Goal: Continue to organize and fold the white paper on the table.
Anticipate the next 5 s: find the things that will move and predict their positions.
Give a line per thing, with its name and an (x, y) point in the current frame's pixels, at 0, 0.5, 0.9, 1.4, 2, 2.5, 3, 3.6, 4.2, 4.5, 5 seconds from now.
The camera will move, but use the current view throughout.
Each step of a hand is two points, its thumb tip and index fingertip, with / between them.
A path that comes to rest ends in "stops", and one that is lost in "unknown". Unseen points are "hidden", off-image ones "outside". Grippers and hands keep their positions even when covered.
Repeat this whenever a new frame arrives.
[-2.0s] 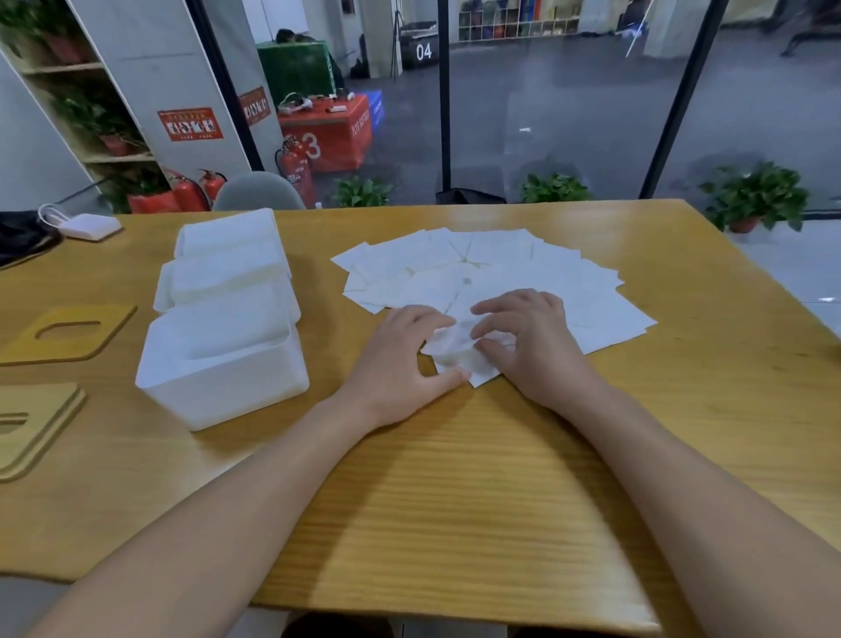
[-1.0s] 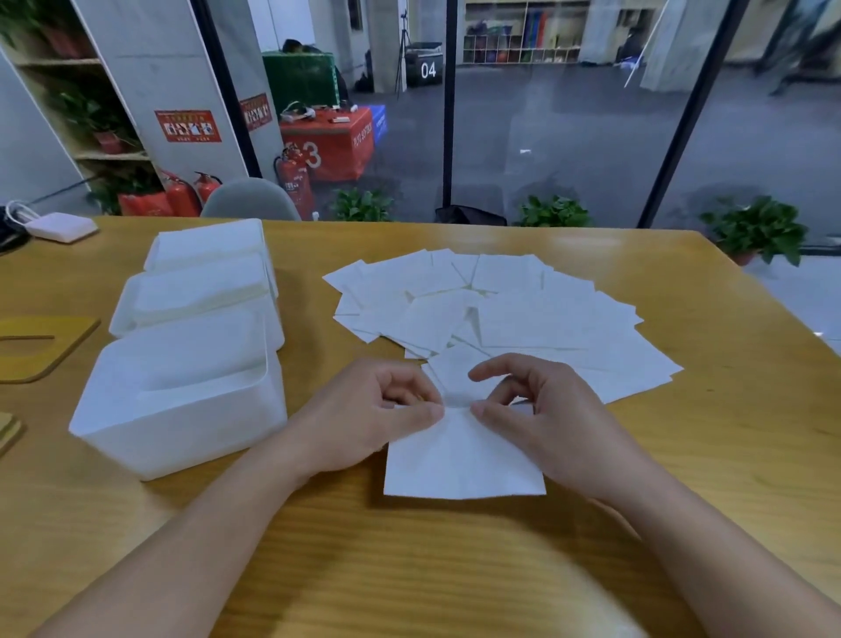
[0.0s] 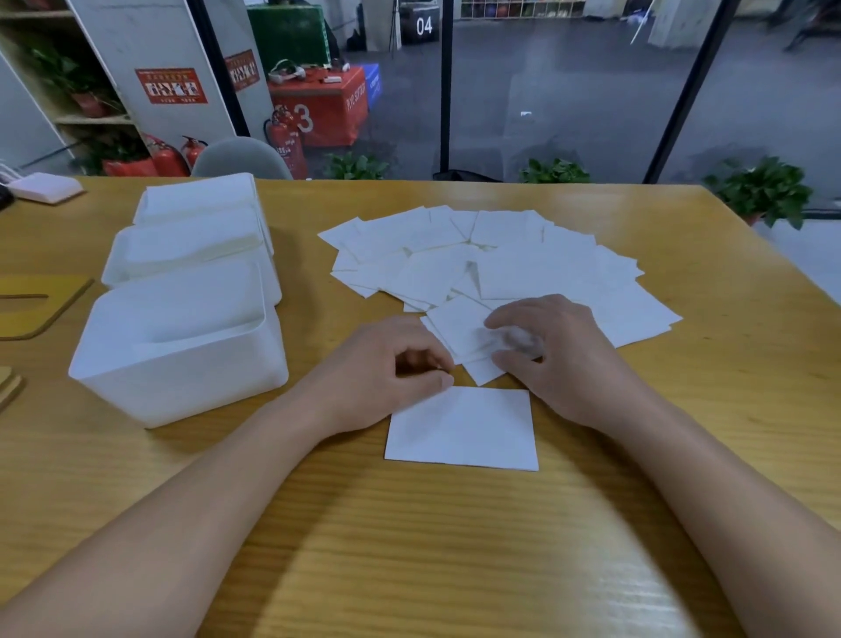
white paper napkin: (467, 326) (461, 326) (459, 330) (463, 346) (467, 418) (463, 428) (457, 430) (457, 430) hidden hidden hidden
white paper napkin: hidden hidden hidden hidden (445, 341) (445, 341) (443, 337) (430, 359) (469, 423) (460, 436) (465, 448)
left hand: (447, 381)/(450, 371) (437, 361)/(439, 366) (424, 314)/(433, 317) (429, 326)/(438, 302) (423, 378)/(422, 371) (418, 387)/(423, 373) (417, 338)/(423, 342) (419, 326)/(425, 308) (419, 369)/(440, 351) (420, 377)/(436, 354) (426, 359)/(427, 356)
right hand: (499, 350)/(488, 325) (490, 337)/(489, 341) (492, 318)/(488, 324) (482, 327)/(481, 277) (500, 388)/(506, 382) (494, 401)/(510, 388) (457, 405)/(461, 392) (477, 337)/(468, 296) (502, 378)/(510, 382) (496, 388)/(513, 389) (497, 389)/(471, 378)

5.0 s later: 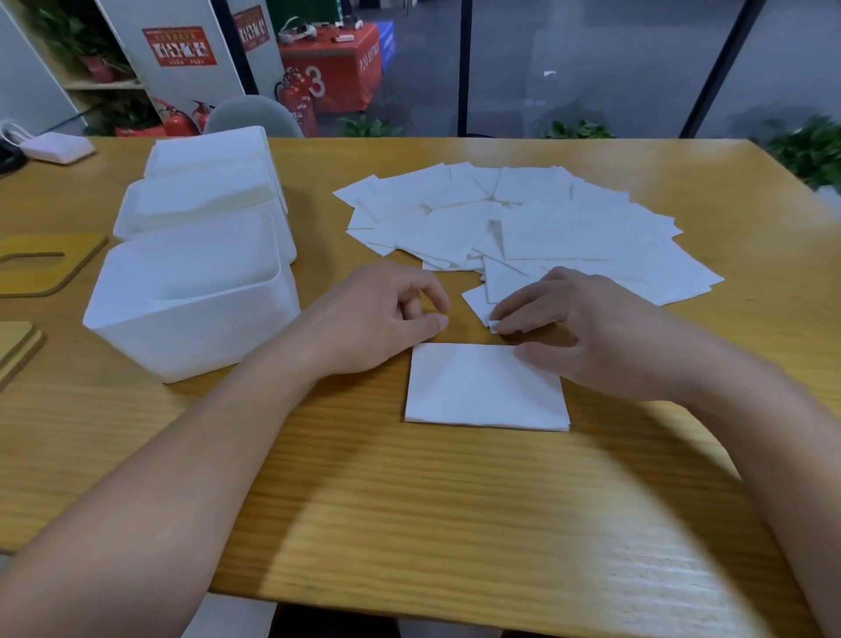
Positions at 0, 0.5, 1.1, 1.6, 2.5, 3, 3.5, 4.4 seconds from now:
white paper napkin: (484, 306) (470, 325) (474, 312) (505, 371) (501, 387) (501, 378) (491, 372) (490, 375)
white paper napkin: hidden hidden hidden hidden hidden (508, 285) (508, 285) (523, 300)
left hand: (447, 316)/(449, 314) (446, 288)/(451, 260) (450, 279)/(465, 258) (463, 321)/(473, 296) (457, 317)/(471, 274) (478, 362)/(472, 341) (464, 343)/(456, 328) (461, 331)/(467, 316)
right hand: (522, 349)/(495, 338) (479, 367)/(451, 334) (510, 287)/(491, 265) (541, 347)/(541, 338) (528, 372)/(538, 354) (526, 326)/(504, 322) (523, 321)/(502, 315) (501, 329)/(494, 286)

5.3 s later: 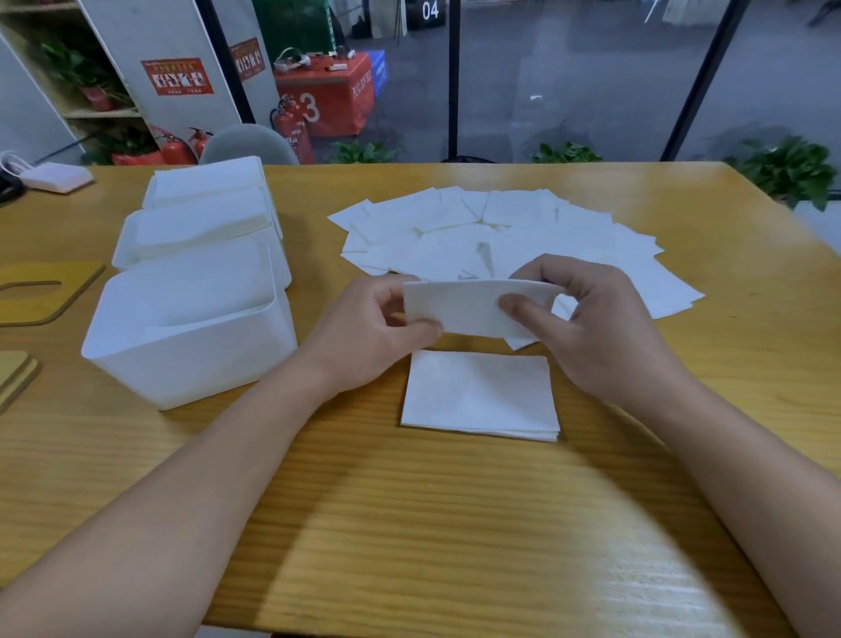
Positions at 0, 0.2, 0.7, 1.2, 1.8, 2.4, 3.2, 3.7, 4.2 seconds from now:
white paper napkin: (476, 308) (474, 325) (478, 386) (478, 390) (479, 393) (479, 393) hidden hidden hidden
white paper napkin: hidden hidden (500, 318) (500, 318) (495, 332) (478, 314) (481, 386) stops
left hand: (436, 327)/(441, 312) (442, 296)/(443, 298) (461, 346)/(462, 335) (454, 358)/(455, 358) (453, 342)/(469, 319) (438, 282)/(431, 304) (444, 354)/(452, 319) (453, 356)/(454, 355) (449, 349)/(460, 341)
right hand: (510, 302)/(517, 314) (506, 305)/(502, 300) (514, 363)/(519, 352) (527, 345)/(514, 354) (488, 359)/(469, 343) (517, 299)/(512, 312) (520, 362)/(526, 346) (502, 350)/(495, 324) (495, 354)/(493, 319)

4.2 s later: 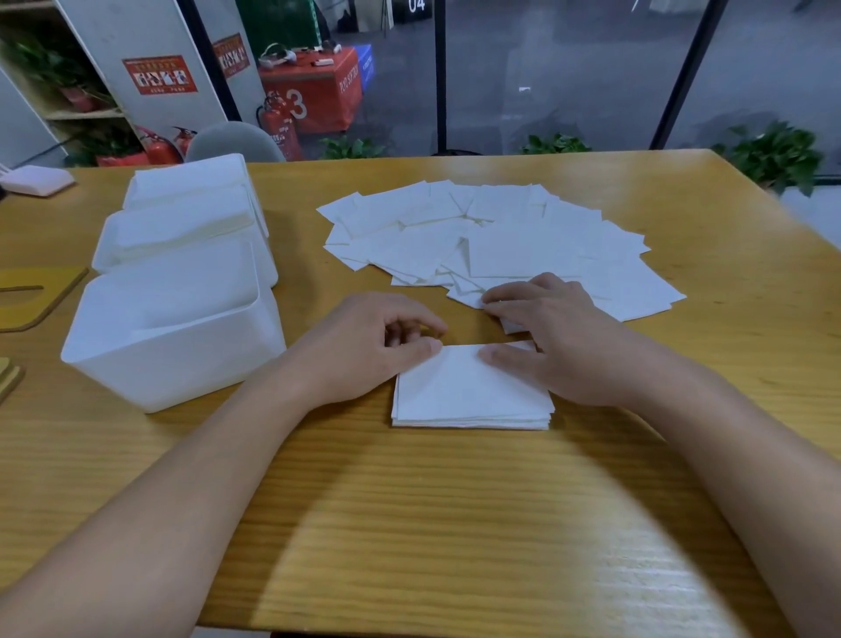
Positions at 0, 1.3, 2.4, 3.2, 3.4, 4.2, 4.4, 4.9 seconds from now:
white paper napkin: (484, 297) (468, 374) (479, 386) (460, 367) (460, 367) hidden hidden hidden
white paper napkin: hidden hidden (515, 304) (461, 302) (459, 287) (454, 365) stops
left hand: (436, 343)/(447, 334) (437, 332)/(448, 315) (463, 436)/(492, 341) (420, 290)/(420, 291) (405, 266)/(407, 272) (425, 319)/(431, 308) (431, 322)/(437, 312) (431, 327)/(437, 316)
right hand: (482, 347)/(480, 312) (500, 341)/(502, 333) (490, 312)/(496, 276) (496, 302)/(482, 278) (514, 263)/(506, 253) (493, 318)/(493, 301) (471, 330)/(473, 300) (477, 325)/(481, 292)

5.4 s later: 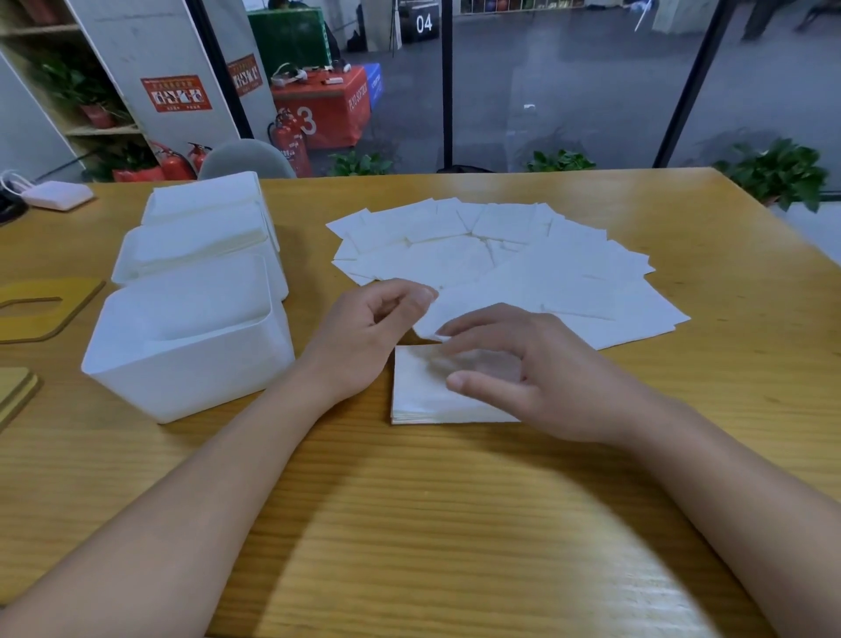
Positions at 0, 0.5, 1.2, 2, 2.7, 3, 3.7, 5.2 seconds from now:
white paper napkin: (467, 308) (468, 316) (463, 377) (465, 385) (465, 385) (465, 385) hidden hidden
white paper napkin: hidden hidden hidden (487, 301) (443, 323) (460, 316) (466, 377) (463, 381)
left hand: (424, 292)/(439, 294) (428, 309)/(433, 267) (424, 333)/(432, 324) (428, 340)/(438, 339) (428, 308)/(429, 278) (428, 306)/(436, 276) (429, 344)/(437, 326) (432, 308)/(431, 327)
right hand: (452, 375)/(443, 355) (497, 300)/(504, 251) (503, 359)/(494, 327) (471, 345)/(470, 317) (477, 331)/(467, 308) (491, 301)/(510, 240) (507, 351)/(503, 327) (490, 348)/(487, 342)

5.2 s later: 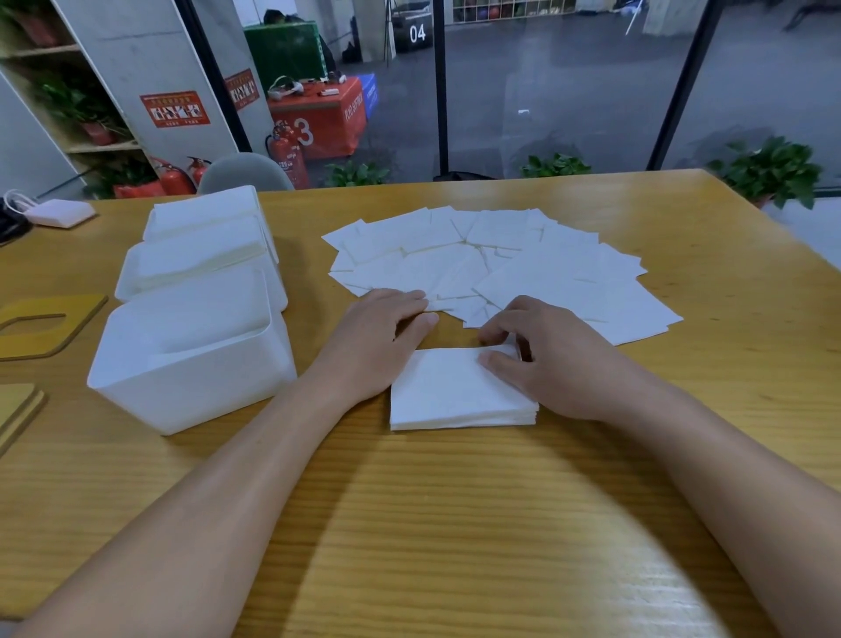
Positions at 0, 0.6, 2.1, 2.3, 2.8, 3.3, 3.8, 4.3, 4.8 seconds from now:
white paper napkin: (410, 284) (421, 299) (461, 377) (462, 379) (458, 382) (458, 382) (458, 382) hidden hidden
white paper napkin: hidden hidden (432, 302) (432, 302) (413, 312) (410, 304) (452, 315) (462, 369) (462, 379)
left hand: (428, 315)/(428, 334) (406, 326)/(410, 297) (420, 334)/(427, 321) (416, 331)/(418, 323) (397, 323)/(377, 295) (396, 304)/(392, 308) (427, 306)/(421, 280) (430, 342)/(437, 279) (416, 320)/(421, 321)
right hand: (486, 353)/(483, 347) (487, 352)/(487, 347) (495, 342)/(496, 336) (491, 346)/(498, 331) (476, 362)/(484, 354) (478, 364)/(481, 350) (501, 295)/(496, 285) (510, 354)/(496, 318) (490, 339)/(494, 321)

